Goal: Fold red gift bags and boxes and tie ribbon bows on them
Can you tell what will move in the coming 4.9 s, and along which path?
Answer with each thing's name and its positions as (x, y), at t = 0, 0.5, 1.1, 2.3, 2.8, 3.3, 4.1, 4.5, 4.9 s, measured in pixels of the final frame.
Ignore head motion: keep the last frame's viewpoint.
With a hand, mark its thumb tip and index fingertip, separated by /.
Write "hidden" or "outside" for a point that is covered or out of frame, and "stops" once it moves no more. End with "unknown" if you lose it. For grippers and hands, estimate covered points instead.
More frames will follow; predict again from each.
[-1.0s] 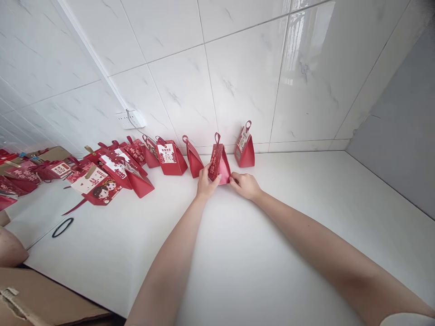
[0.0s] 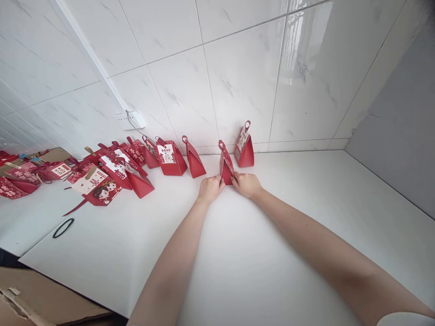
left hand: (222, 180)/(221, 182) (222, 185)/(221, 187) (210, 172)/(210, 177) (206, 169)/(202, 162) (227, 180)/(221, 177) (223, 183)/(222, 186) (224, 185)/(222, 188) (224, 178)/(220, 181) (222, 179)/(220, 180)
right hand: (233, 178)/(235, 178) (233, 181)/(235, 180) (232, 182)/(224, 174) (231, 174)/(233, 177) (237, 173)/(234, 176) (236, 177)/(237, 178) (236, 181)/(238, 181) (233, 180)/(237, 182) (233, 178)/(235, 178)

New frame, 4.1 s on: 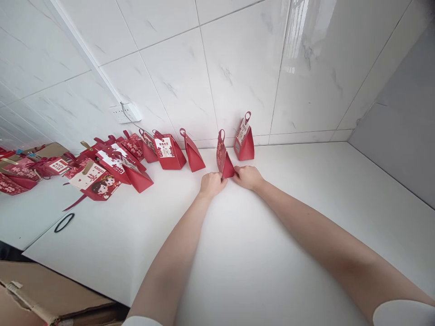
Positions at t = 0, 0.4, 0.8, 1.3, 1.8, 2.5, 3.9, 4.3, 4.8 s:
left hand: (223, 179)/(221, 181) (223, 172)/(220, 174) (221, 172)/(219, 174) (223, 171)/(220, 172) (222, 171)/(220, 172) (221, 180)/(220, 182) (227, 169)/(216, 163) (209, 162)/(212, 166) (211, 163)/(214, 170)
right hand: (236, 174)/(237, 175) (233, 173)/(237, 175) (232, 172)/(234, 172) (231, 169)/(234, 169) (232, 171)/(234, 170) (234, 176)/(237, 176) (237, 161)/(239, 154) (241, 157)/(234, 163) (238, 162)/(234, 165)

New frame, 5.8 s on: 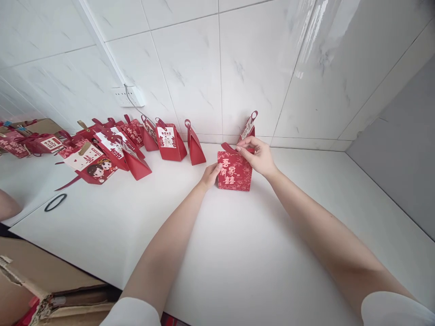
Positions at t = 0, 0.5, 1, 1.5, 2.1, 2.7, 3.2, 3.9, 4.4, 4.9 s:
left hand: (221, 162)/(229, 166) (228, 154)/(226, 145) (231, 154)/(231, 157) (235, 154)/(234, 157) (235, 157)/(234, 156) (235, 157)/(235, 154) (233, 158)/(234, 154) (236, 159)/(234, 157) (232, 157)/(233, 158) (230, 158)/(232, 158)
right hand: (239, 148)/(240, 146) (242, 155)/(243, 155) (246, 155)/(239, 155) (243, 158)/(242, 159) (238, 154)/(243, 159) (238, 153)/(244, 159) (238, 153)/(244, 158) (239, 158)/(242, 161) (242, 157)/(243, 160) (243, 160)/(243, 161)

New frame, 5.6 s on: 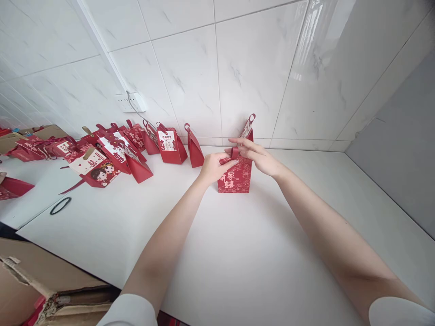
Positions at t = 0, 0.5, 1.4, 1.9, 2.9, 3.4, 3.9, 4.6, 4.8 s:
red gift box with gold floral print and characters: (235, 176) (235, 177) (237, 178) (235, 177) (235, 177) (234, 176) (224, 157) (230, 168) (233, 164)
left hand: (239, 161)/(229, 168) (239, 160)/(225, 169) (231, 158)/(234, 159) (233, 161)/(235, 158) (235, 161)/(233, 162) (231, 179)/(231, 154) (219, 172)/(209, 162) (223, 178)/(221, 167) (211, 163)/(215, 159)
right hand: (240, 153)/(230, 142) (237, 151)/(235, 155) (244, 160)/(241, 161) (243, 160)/(240, 162) (238, 158)/(240, 159) (236, 170)/(234, 154) (237, 172)/(236, 164) (248, 176)/(237, 170) (245, 164)/(241, 162)

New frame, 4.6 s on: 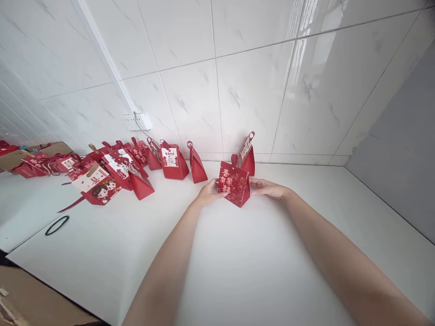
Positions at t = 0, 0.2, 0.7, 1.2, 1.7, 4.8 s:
red gift box with gold floral print and characters: (234, 184) (236, 179) (233, 177) (233, 175) (233, 175) hidden
left hand: (227, 194)/(224, 182) (215, 179)/(218, 174) (225, 186)/(224, 182) (223, 182)/(225, 184) (223, 183)/(225, 183) unknown
right hand: (253, 192)/(241, 185) (248, 179)/(245, 177) stops

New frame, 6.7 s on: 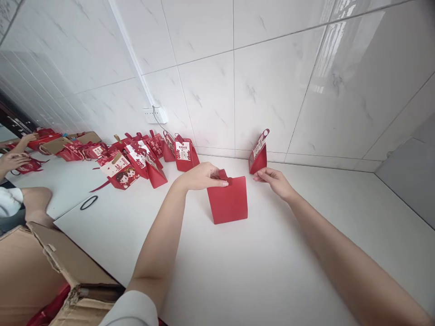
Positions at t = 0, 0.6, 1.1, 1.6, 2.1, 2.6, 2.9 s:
plain red gift box with oval window: (228, 200) (233, 200) (233, 200) (233, 200) (235, 200) (239, 197) (237, 192)
left hand: (227, 185)/(226, 187) (229, 190)/(232, 189) (229, 182)/(231, 183) (229, 181)/(230, 184) (228, 181)/(231, 183) (232, 181)/(231, 165) (238, 180)/(239, 172)
right hand: (258, 172)/(255, 176) (242, 184)/(235, 184) (242, 182)/(236, 185) (241, 182)/(234, 184) (243, 181)/(238, 180) (241, 188)/(242, 170) (257, 181)/(247, 170)

